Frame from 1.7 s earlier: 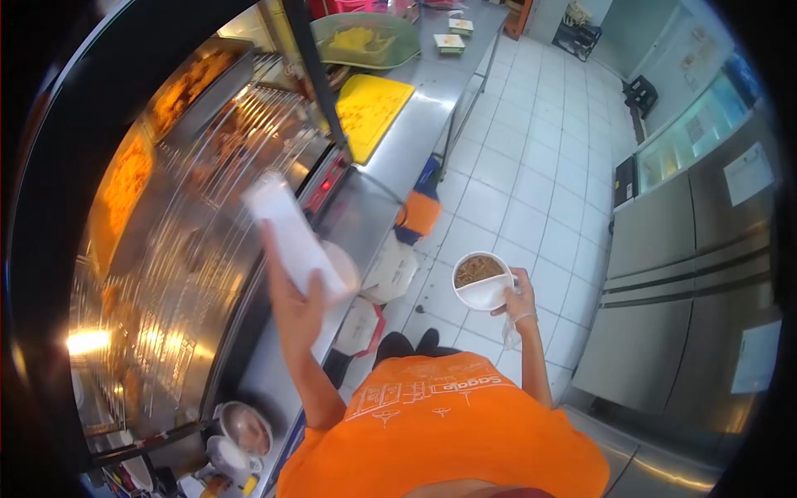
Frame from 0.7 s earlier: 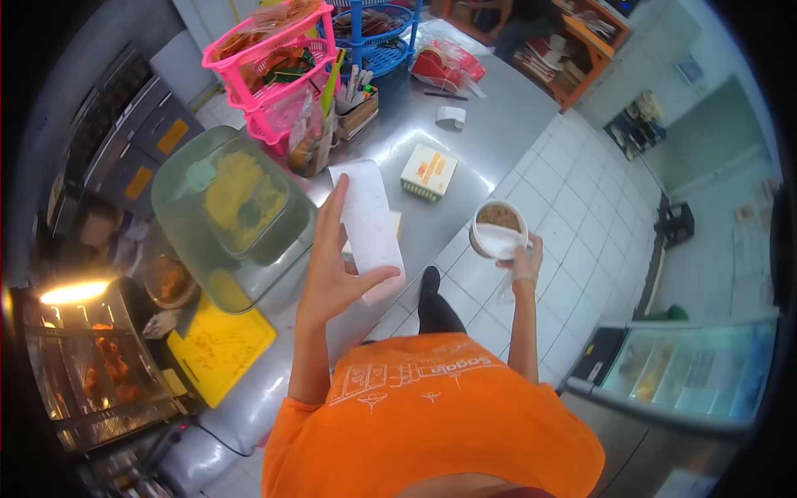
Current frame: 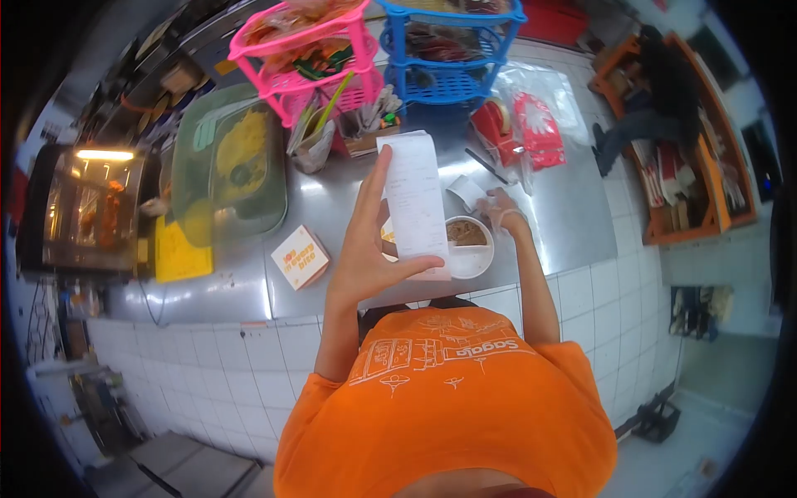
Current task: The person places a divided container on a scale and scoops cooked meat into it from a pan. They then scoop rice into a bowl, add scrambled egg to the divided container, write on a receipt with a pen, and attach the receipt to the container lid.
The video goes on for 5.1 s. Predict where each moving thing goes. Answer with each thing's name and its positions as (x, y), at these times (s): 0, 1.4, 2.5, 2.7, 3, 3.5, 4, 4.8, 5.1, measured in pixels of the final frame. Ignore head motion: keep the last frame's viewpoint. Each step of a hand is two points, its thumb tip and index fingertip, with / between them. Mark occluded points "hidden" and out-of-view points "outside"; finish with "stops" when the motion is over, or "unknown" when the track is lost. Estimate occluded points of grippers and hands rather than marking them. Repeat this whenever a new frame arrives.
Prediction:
long white paper receipt: (415, 203) (386, 194) (249, 276) (199, 291) (153, 300) (151, 284) (149, 292) (113, 315) (109, 313)
translucent green food cover: (229, 164) (229, 164) (229, 164) (229, 164) (221, 172) (217, 171) (223, 171) (150, 183) (167, 196)
left hand: (441, 265)/(386, 151) (433, 254)/(346, 136) (282, 287)/(210, 256) (215, 297)/(167, 277) (160, 307)/(140, 289) (159, 294)/(134, 273) (155, 301)/(135, 285) (109, 322)/(103, 306) (104, 319)/(102, 303)
right hand: (481, 202)/(486, 195) (474, 197)/(473, 188) (262, 177)/(260, 171) (197, 149)/(203, 126) (191, 137)/(203, 111) (185, 140)/(197, 114) (202, 124)/(201, 108) (126, 141)/(125, 135) (133, 175)/(135, 166)

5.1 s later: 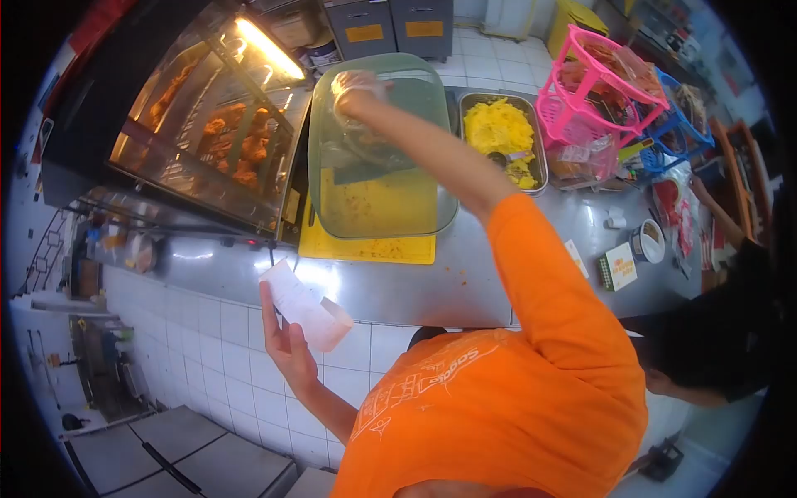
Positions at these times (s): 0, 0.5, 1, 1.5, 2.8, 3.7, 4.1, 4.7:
long white paper receipt: (303, 308) (317, 263) (347, 228) (346, 237) (541, 241) (556, 238) (506, 237) (403, 265)
small metal scoop: (498, 161) (498, 161) (485, 134) (476, 144) (661, 239) (652, 247) (661, 221) (482, 160)
left hand: (294, 321)/(267, 284) (304, 273)/(287, 238) (345, 236)/(309, 200) (346, 244)/(306, 212) (550, 240)/(513, 202) (558, 237)/(535, 194) (508, 239)/(471, 198) (406, 270)/(354, 242)
right hand: (352, 95)/(352, 85) (493, 134)/(493, 125) (493, 143)/(486, 125) (476, 153)/(476, 132) (655, 240)/(664, 232) (653, 255)/(658, 236) (662, 227)/(663, 214) (493, 164)/(484, 157)

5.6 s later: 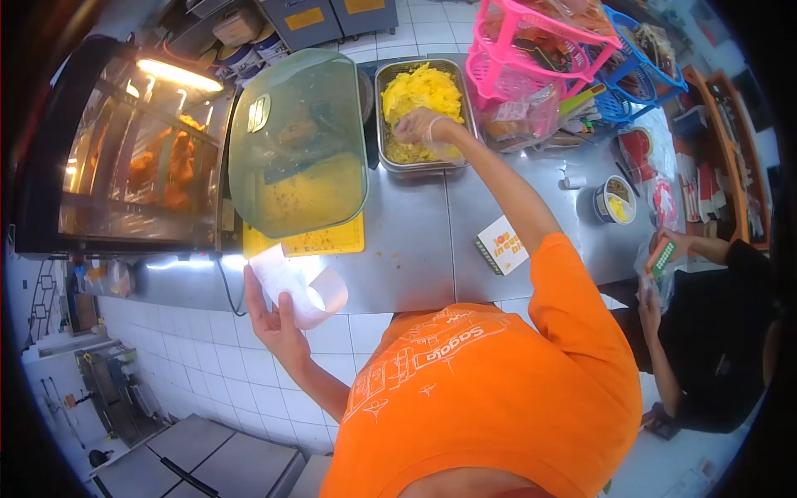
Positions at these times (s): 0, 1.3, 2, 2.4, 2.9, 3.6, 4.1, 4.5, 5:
long white paper receipt: (291, 286) (398, 219) (304, 144) (341, 103) (357, 120) (505, 166) (540, 167) stops
left hand: (287, 292)/(250, 269) (465, 222)/(440, 183) (417, 155)/(346, 128) (397, 124)/(354, 88) (384, 180)/(341, 112) (580, 223)/(583, 143) (623, 222)/(627, 151) (632, 223)/(635, 149) (628, 220)/(626, 146)
right hand: (401, 143)/(396, 137) (627, 187)/(622, 182) (409, 148)/(422, 117) (427, 162)/(426, 141) (449, 121)/(447, 105) (591, 227)/(613, 176) (632, 228)/(647, 181) unknown

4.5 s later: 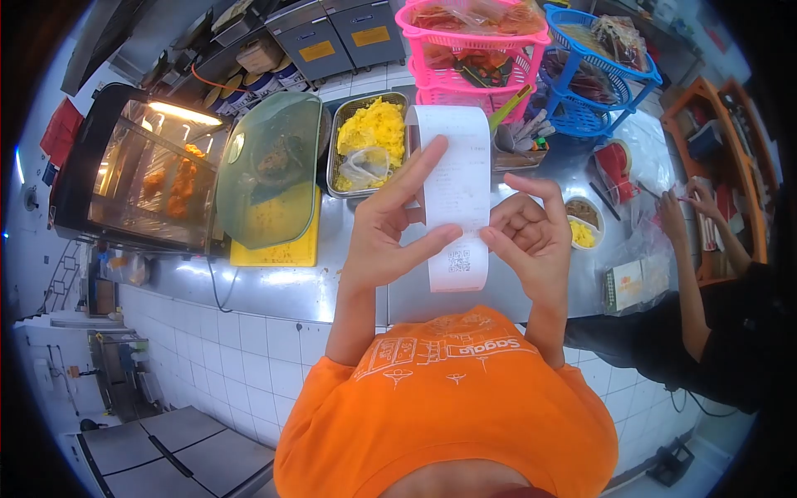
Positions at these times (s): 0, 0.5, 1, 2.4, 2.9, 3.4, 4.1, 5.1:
long white paper receipt: (456, 194) (456, 192) (465, 244) (465, 252) stops
clear round plastic lid: hidden hidden hidden hidden (454, 113) (484, 172) (531, 235) (522, 239)
left hand: (457, 233)/(439, 145) (459, 231)/(436, 145) (462, 237)/(454, 204) (439, 123)/(443, 115) (439, 111)/(435, 106) (450, 180)/(449, 172) (506, 256)/(512, 237) (488, 252)/(495, 248)

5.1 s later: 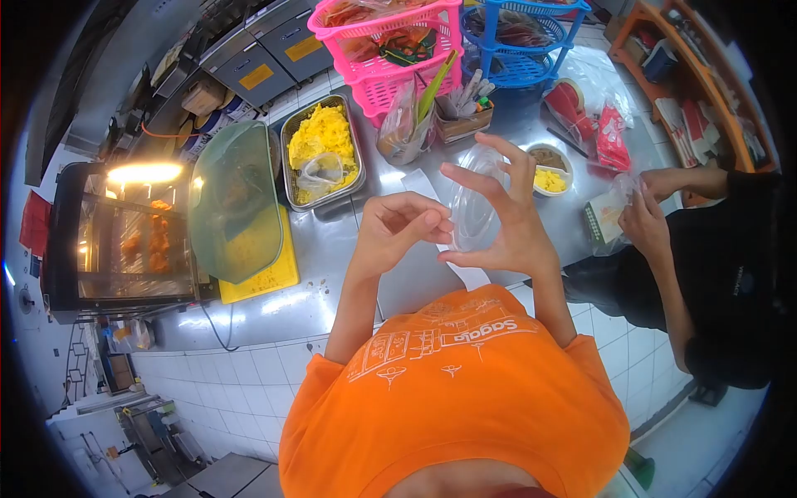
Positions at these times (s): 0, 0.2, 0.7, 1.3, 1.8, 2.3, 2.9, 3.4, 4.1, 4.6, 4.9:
clear round plastic lid: (477, 199) (472, 201) (501, 194) (544, 166) (532, 148) stops
black pen: hidden hidden hidden hidden hidden (452, 110) (495, 150) (452, 208) (449, 220) (456, 215) (458, 218)
left hand: (437, 220)/(445, 214) (435, 221)/(438, 219) (434, 203)/(427, 200) (446, 260)/(426, 213) unknown
right hand: (451, 253)/(447, 177) (447, 256)/(442, 180) (481, 233)/(491, 173) (525, 167)/(555, 142) (496, 123)/(507, 99) (450, 114)/(445, 108) (499, 127)/(493, 121) (452, 196)/(447, 204) (431, 216)/(432, 211) (440, 211)/(443, 207) (441, 213)/(444, 210)

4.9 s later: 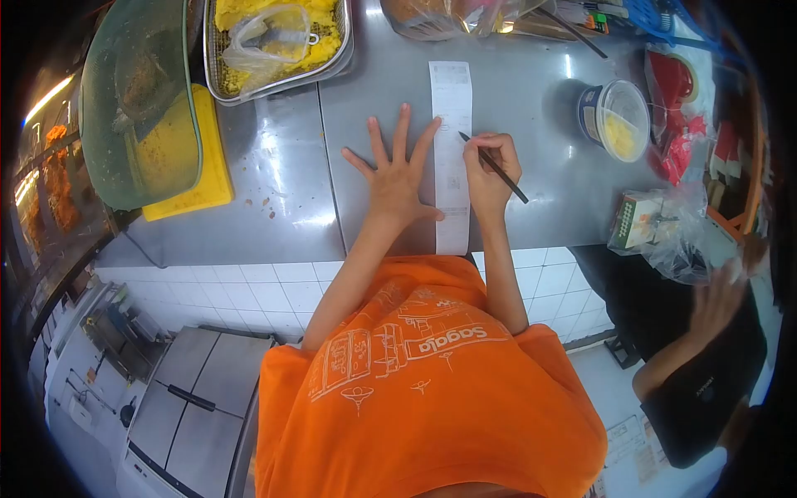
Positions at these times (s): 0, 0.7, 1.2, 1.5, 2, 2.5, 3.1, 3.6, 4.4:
long white paper receipt: (452, 157) (452, 157) (452, 157) (452, 157) (452, 157) (452, 157) (452, 157) (460, 164) (552, 126)
round white divided food container: (616, 121) (616, 121) (616, 121) (616, 121) (616, 121) (616, 121) (616, 121) (594, 131) (575, 148)
clear round plastic lid: (624, 121) (624, 121) (624, 121) (624, 121) (624, 121) (624, 121) (624, 121) (600, 133) (577, 145)
black pen: (493, 167) (494, 171) (497, 170) (500, 173) (501, 176) (500, 183) (607, 13) hidden hidden
right hand: (468, 146)/(476, 146) (470, 151)/(477, 149) (472, 151)/(482, 139) (474, 153)/(485, 139) (475, 157)/(485, 144) (476, 162)/(485, 151) (603, 22)/outside (588, 127)/(623, 112) (601, 177)/(629, 151)

